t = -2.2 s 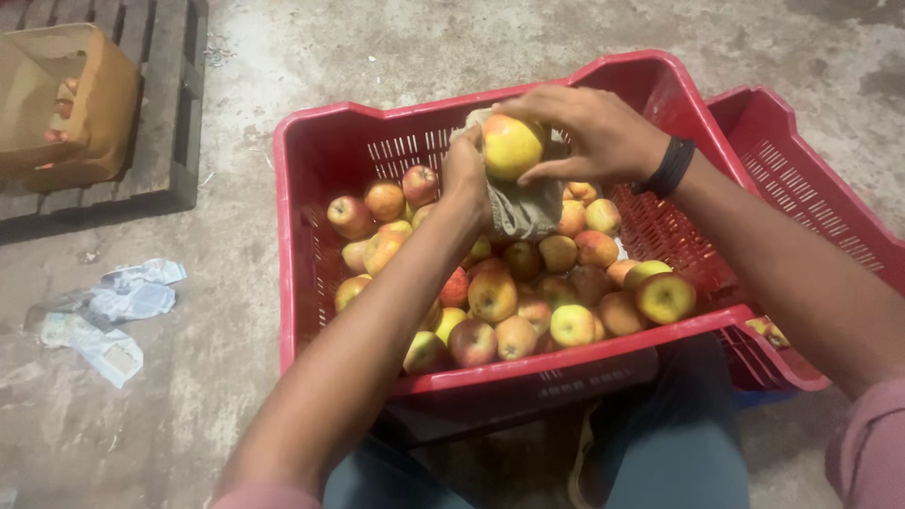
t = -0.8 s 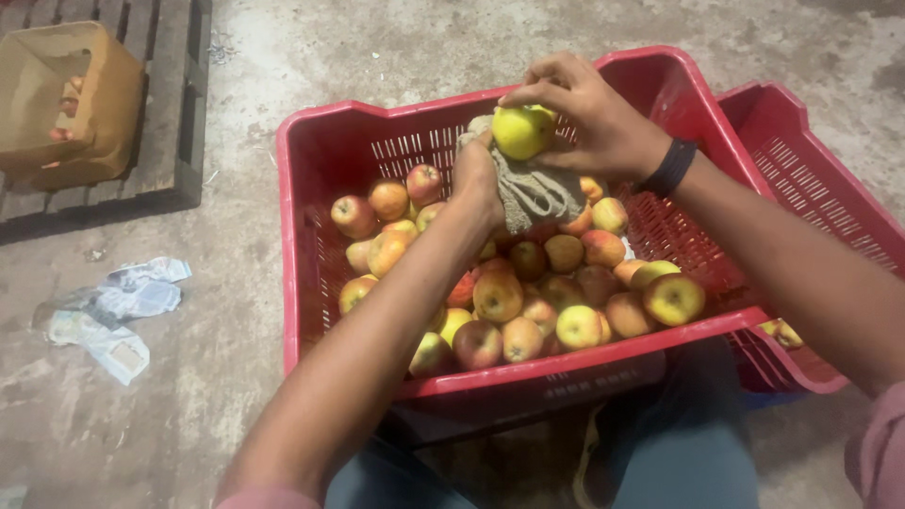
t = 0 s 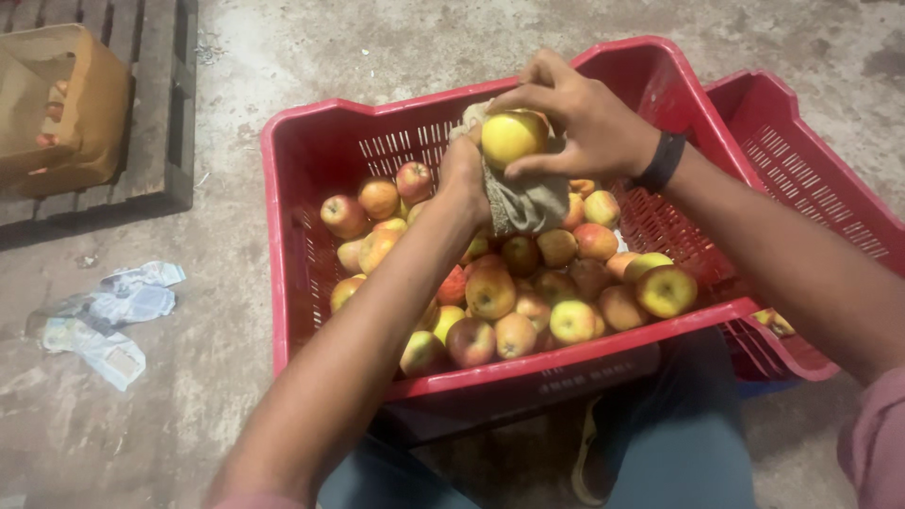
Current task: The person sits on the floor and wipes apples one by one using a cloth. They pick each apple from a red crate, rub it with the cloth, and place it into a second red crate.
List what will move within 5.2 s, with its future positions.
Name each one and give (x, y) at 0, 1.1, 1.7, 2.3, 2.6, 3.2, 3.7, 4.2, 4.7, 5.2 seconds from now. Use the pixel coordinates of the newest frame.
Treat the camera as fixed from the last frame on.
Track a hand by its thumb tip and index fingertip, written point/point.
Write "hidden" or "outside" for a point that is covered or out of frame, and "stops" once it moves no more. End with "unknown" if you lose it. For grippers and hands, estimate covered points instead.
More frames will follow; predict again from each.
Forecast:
beige cloth: (520, 192) (522, 175) (529, 189) (532, 185) (533, 186) (522, 190) (526, 198) (527, 177) (507, 145) (514, 143)
yellow apple with a red blush: (513, 140) (535, 116) (527, 137) (524, 129) (522, 135) (519, 142) (523, 154) (520, 114) (546, 99) (776, 179)
left hand: (489, 118)/(529, 117) (483, 118)/(514, 121) (489, 123)/(535, 120) (486, 126)/(530, 121) (483, 120)/(532, 122) (477, 116)/(518, 118) (483, 127)/(537, 127) (472, 112)/(519, 108) (451, 99)/(497, 87) (512, 122)/(501, 110)
right hand: (512, 179)/(491, 111) (546, 150)/(520, 60) (554, 167)/(512, 109) (537, 167)/(496, 107) (538, 167)/(508, 101) (521, 167)/(498, 106) (527, 168)/(494, 104) (533, 152)/(524, 81) (566, 138)/(548, 63) (751, 177)/(766, 171)

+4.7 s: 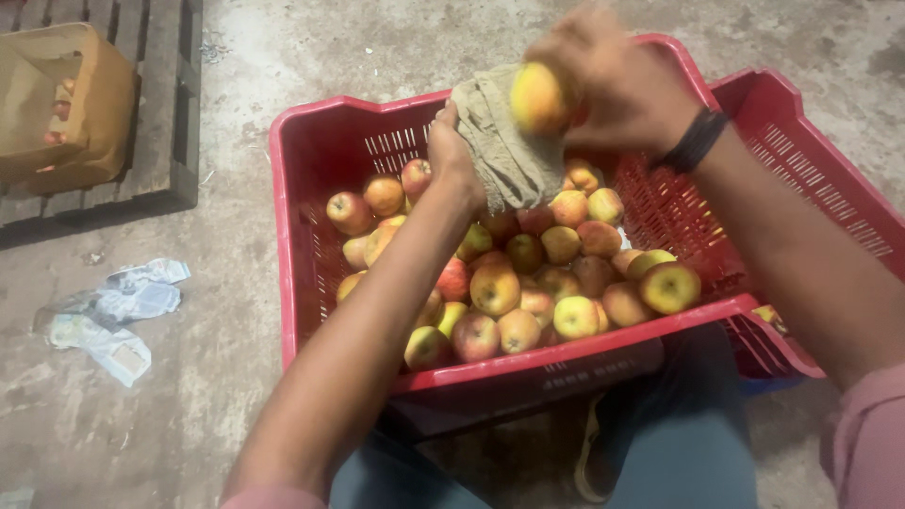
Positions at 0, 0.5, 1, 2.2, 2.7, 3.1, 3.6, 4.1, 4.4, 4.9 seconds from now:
beige cloth: (506, 144) (513, 142) (528, 138) (523, 156) (478, 131) (476, 148) (478, 126) (486, 142) (489, 171) (508, 180)
yellow apple with a red blush: (543, 98) (777, 174) hidden hidden hidden hidden hidden hidden hidden hidden
orange-red and yellow apple: (495, 288) (495, 288) (495, 288) (495, 288) (495, 288) (507, 287) (587, 78) (528, 133) (518, 152) (526, 150)
left hand: (450, 99)/(495, 86) (510, 121)/(500, 109) (509, 118)/(514, 106) (496, 113)/(537, 115) (401, 111)/(460, 84) (391, 129)/(456, 103) (410, 119)/(459, 85) (422, 121)/(492, 105) (423, 122)/(489, 104) (438, 120)/(510, 109)
right hand: (564, 136)/(544, 61) (752, 173)/(768, 166) (853, 94)/(864, 75) (554, 149)/(547, 132) (548, 134)/(536, 119) (530, 311)/(481, 279) (572, 115)/(583, 50) (536, 169)/(533, 91) (531, 180)/(526, 123) (544, 174)/(526, 123)

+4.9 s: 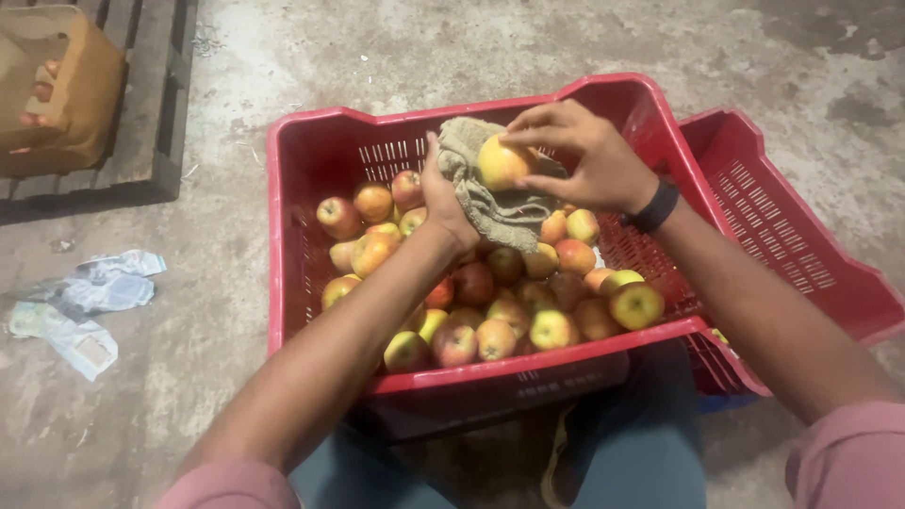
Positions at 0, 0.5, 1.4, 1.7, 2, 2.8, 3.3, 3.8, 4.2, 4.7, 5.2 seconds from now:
beige cloth: (489, 189) (488, 184) (494, 192) (494, 197) (498, 194) (506, 195) (495, 193) (497, 194) (503, 197) (502, 201) (508, 206)
left hand: (426, 128)/(494, 122) (429, 126)/(494, 115) (433, 124)/(491, 118) (434, 130)/(504, 127) (439, 123)/(501, 120) (433, 124)/(499, 121) (426, 126)/(496, 122) (425, 126)/(497, 122) (439, 116)/(517, 124) (437, 120)/(508, 125) (455, 129)/(519, 133)
right hand: (522, 185)/(508, 137) (518, 176)/(507, 121) (515, 173)/(506, 123) (514, 137)/(502, 135) (514, 183)/(503, 119) (524, 147)/(513, 146) (515, 171)/(509, 122) (521, 168)/(510, 112) (522, 186)/(514, 119) (519, 182)/(503, 138) (513, 192)/(499, 124)

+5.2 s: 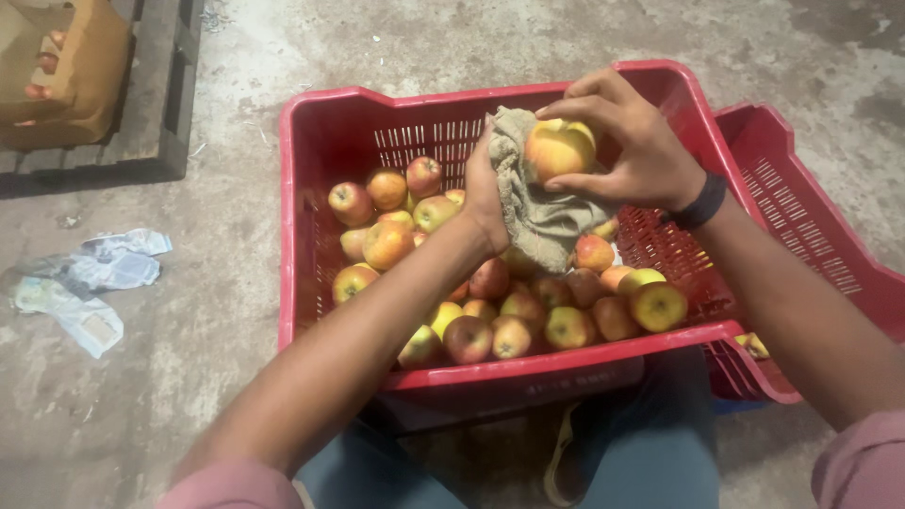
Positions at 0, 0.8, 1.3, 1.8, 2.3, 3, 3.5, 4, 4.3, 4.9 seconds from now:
orange-red and yellow apple: (560, 150) (553, 145) (569, 169) (553, 158) (550, 157) (551, 154) (545, 153) (550, 143) (555, 151) (551, 139)
right hand: (553, 184)/(545, 110) (557, 186)/(545, 111) (569, 199)/(539, 133) (566, 187)/(541, 117) (565, 168)/(550, 115) (561, 171)/(542, 111) (558, 180)/(553, 86) (548, 180)/(545, 89) (552, 185)/(540, 110) (559, 185)/(561, 66)

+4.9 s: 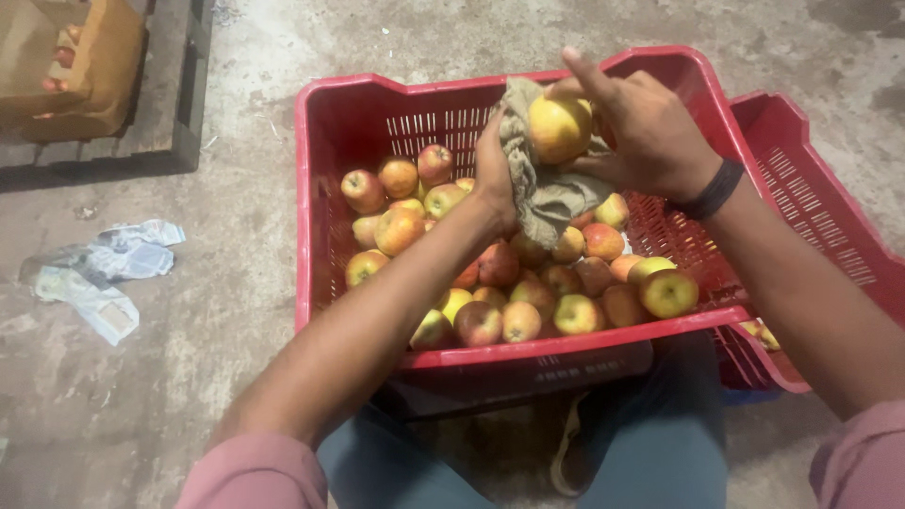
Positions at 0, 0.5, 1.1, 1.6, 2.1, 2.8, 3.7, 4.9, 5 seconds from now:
beige cloth: (543, 178) (539, 175) (539, 180) (534, 168) (536, 157) (539, 175) (560, 161) (544, 113) (530, 106)
orange-red and yellow apple: (559, 127) (553, 131) (555, 150) (550, 128) (555, 163) (558, 133) (637, 71) hidden hidden
left hand: (506, 101)/(567, 105) (498, 98)/(557, 97) (506, 98)/(554, 102) (496, 89)/(553, 90) (505, 95)/(552, 101) (509, 98)/(566, 105) (519, 99)/(569, 103) (474, 75)/(527, 65) (457, 72)/(504, 56)
right hand: (566, 175)/(570, 53) (556, 176)/(542, 98) (562, 187)/(537, 128) (552, 165)/(545, 82) (568, 185)/(552, 127) (556, 176)/(556, 99) (635, 112)/(652, 41) (747, 114)/(747, 89) (663, 159)/(651, 137)

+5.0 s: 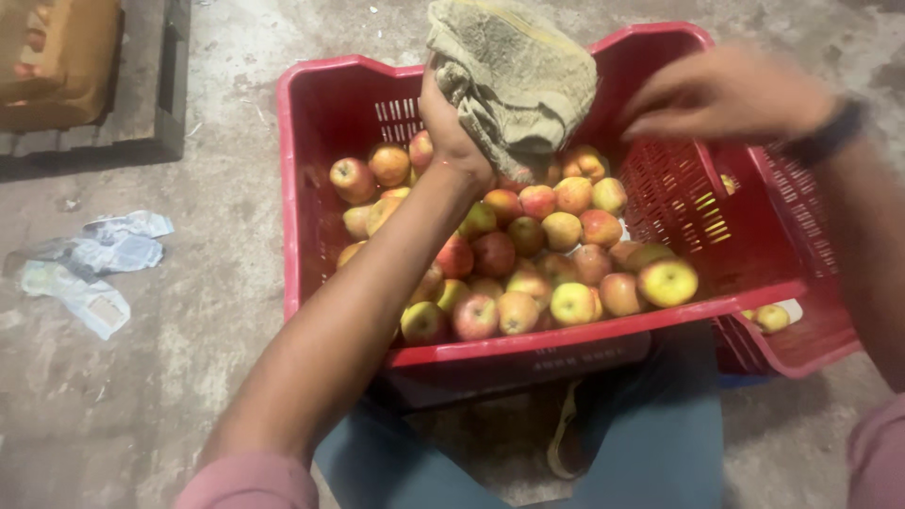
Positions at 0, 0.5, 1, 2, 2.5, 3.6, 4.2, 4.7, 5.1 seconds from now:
beige cloth: (515, 85) (501, 85) (507, 102) (516, 147) (508, 140) (535, 163) (528, 164) (510, 165) (515, 160)
small yellow-green apple: (478, 219) (484, 206) (611, 77) (529, 124) (520, 118) (533, 138) (530, 143) (522, 133) (525, 141)
left hand: (436, 49)/(487, 32) (424, 50)/(477, 38) (435, 59)/(486, 45) (464, 70)/(516, 63) (453, 64)/(508, 56) (481, 78)/(544, 86) (470, 72)/(541, 85) (474, 77)/(533, 83) (478, 76)/(533, 85)
right hand: (654, 140)/(642, 116) (506, 224)/(505, 212) (620, 96)/(608, 44) (524, 137)/(510, 97) (529, 151)/(519, 90) (539, 129)/(541, 119) (534, 124)/(547, 135) (515, 165)/(519, 101) (526, 151)/(508, 103)

